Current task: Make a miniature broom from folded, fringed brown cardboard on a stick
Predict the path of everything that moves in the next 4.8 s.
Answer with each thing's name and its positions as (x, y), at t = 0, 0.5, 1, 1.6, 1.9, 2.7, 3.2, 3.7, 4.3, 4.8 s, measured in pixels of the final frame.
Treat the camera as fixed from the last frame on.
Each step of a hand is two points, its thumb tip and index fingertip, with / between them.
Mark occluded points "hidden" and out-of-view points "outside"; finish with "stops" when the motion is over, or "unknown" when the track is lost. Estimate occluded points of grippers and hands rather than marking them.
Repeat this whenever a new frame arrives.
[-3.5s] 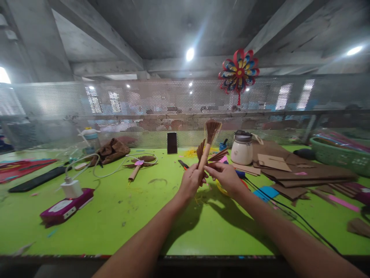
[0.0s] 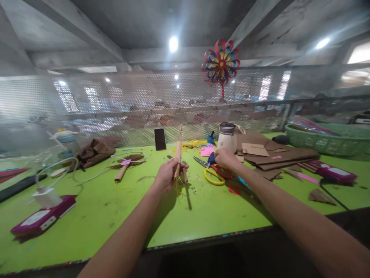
cardboard broom on a rolled stick: (179, 152) (184, 147) (179, 150) (182, 146) (182, 146) (183, 147) (186, 148) stops
small pleated brown cardboard fan: (185, 175) (183, 180) (183, 177) (187, 180) (186, 180) (186, 181) (186, 183) stops
blue hot glue gun: (213, 159) (216, 159) (212, 143) (207, 151) stops
left hand: (179, 160)/(182, 163) (181, 158)/(185, 156) (180, 159)/(181, 162) (183, 157)/(185, 160) (184, 157)/(185, 160) (184, 158)/(186, 160) (187, 159)/(188, 162) (188, 160)/(189, 162) (187, 161)/(189, 164) (184, 160)/(186, 163)
right hand: (217, 160)/(214, 161) (220, 165)/(218, 161) (208, 155)/(205, 152) (206, 153)/(201, 161) (206, 152)/(201, 161) (205, 154)/(203, 163) stops

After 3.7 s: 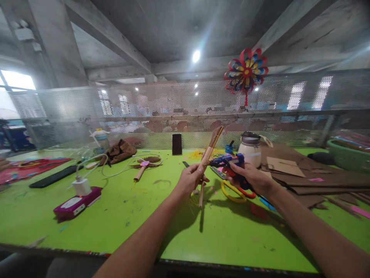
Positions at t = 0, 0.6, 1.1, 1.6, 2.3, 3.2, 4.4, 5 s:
blue hot glue gun: (231, 162) (231, 160) (230, 161) (231, 160) (229, 161) (230, 163) (228, 163) (226, 169)
right hand: (230, 164)/(227, 173) (230, 163)/(225, 172) (228, 165)/(223, 173) (228, 163)/(229, 174) (227, 164)/(224, 172) (229, 166)/(227, 176) (225, 168)/(228, 180) (224, 176)/(222, 174)

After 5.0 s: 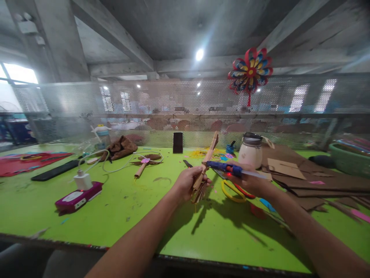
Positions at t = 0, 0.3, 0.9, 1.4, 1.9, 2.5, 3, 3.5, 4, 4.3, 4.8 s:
cardboard broom on a rolled stick: (206, 161) (205, 162) (199, 157) (199, 158) (201, 158) (204, 160) (214, 160) (217, 163) stops
small pleated brown cardboard fan: (202, 192) (201, 191) (202, 183) (208, 186) (210, 186) (219, 169) (229, 161) (228, 160) (227, 161) stops
blue hot glue gun: (228, 168) (226, 170) (233, 170) (226, 185) stops
left hand: (202, 169)/(206, 172) (201, 168)/(205, 170) (197, 165)/(200, 166) (198, 165)/(200, 167) (200, 166)/(205, 168) (203, 167)/(205, 169) (215, 171)/(216, 171) (217, 173)/(219, 173) (219, 176)/(217, 172) (215, 175)/(215, 173) (215, 174)/(215, 176)
right hand: (225, 175)/(223, 173) (226, 176)/(222, 173) (236, 176)/(234, 171) (231, 169)/(229, 170) (214, 184)/(204, 174) (213, 177)/(214, 177) (222, 166)/(223, 168) (220, 168)/(221, 169) (219, 168)/(220, 169) (218, 169)/(219, 169) (216, 170)/(219, 172)

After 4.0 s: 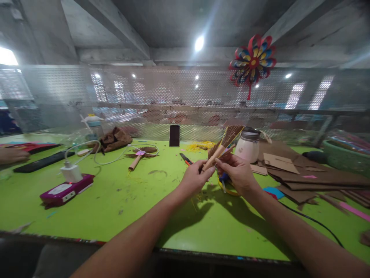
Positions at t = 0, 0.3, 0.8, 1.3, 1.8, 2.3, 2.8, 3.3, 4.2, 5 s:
left hand: (216, 170)/(214, 166) (212, 168)/(211, 167) (212, 167)/(212, 170) (211, 167)/(211, 169) (212, 169)/(211, 168) (210, 170)/(212, 165) (211, 172)/(207, 169) (212, 173)/(208, 170) stops

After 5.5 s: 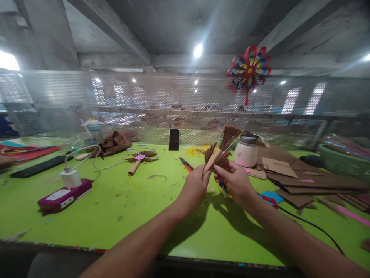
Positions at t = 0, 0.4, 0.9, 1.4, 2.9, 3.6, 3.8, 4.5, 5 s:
cardboard broom on a rolled stick: (214, 158) (215, 158) (215, 158) (215, 158) (214, 158) (213, 158) (212, 158) (207, 156) (211, 163)
small pleated brown cardboard fan: (223, 160) (224, 161) (224, 161) (224, 160) (224, 157) (224, 158) (224, 158) (214, 155) (218, 163)
left hand: (210, 172)/(212, 171) (210, 172)/(211, 172) (209, 172)/(210, 177) (210, 172)/(209, 178) (214, 176)/(214, 174) (217, 175)/(216, 173) (217, 175)/(215, 173) (210, 173)/(208, 168) (208, 180)/(210, 175)
right hand: (215, 167)/(215, 166) (215, 167)/(217, 168) (215, 167)/(216, 167) (215, 167)/(216, 166) (219, 161)/(217, 165) (218, 162)/(217, 165) (218, 161)/(217, 166) (211, 174)/(204, 173) (212, 180)/(204, 180)

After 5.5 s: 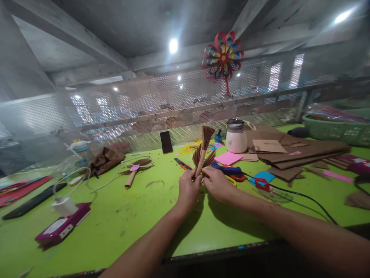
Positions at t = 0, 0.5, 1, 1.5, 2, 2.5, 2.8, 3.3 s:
cardboard broom on a rolled stick: (202, 159) (199, 157) (190, 154) (185, 155) (188, 155) (185, 156) stops
small pleated brown cardboard fan: (209, 158) (206, 156) (195, 151) (190, 152) (194, 152) (191, 153) stops
left hand: (202, 176)/(203, 172) (205, 173)/(204, 169) (195, 169)/(193, 168) (192, 169)/(188, 168) (195, 169)/(189, 168) (193, 170)/(188, 167) stops
right hand: (205, 178)/(196, 178) (204, 177)/(198, 176) (205, 173)/(201, 176) (199, 178)/(206, 186) (199, 176)/(205, 183) (198, 181)/(204, 190) (198, 185)/(203, 193) (197, 187)/(202, 194)

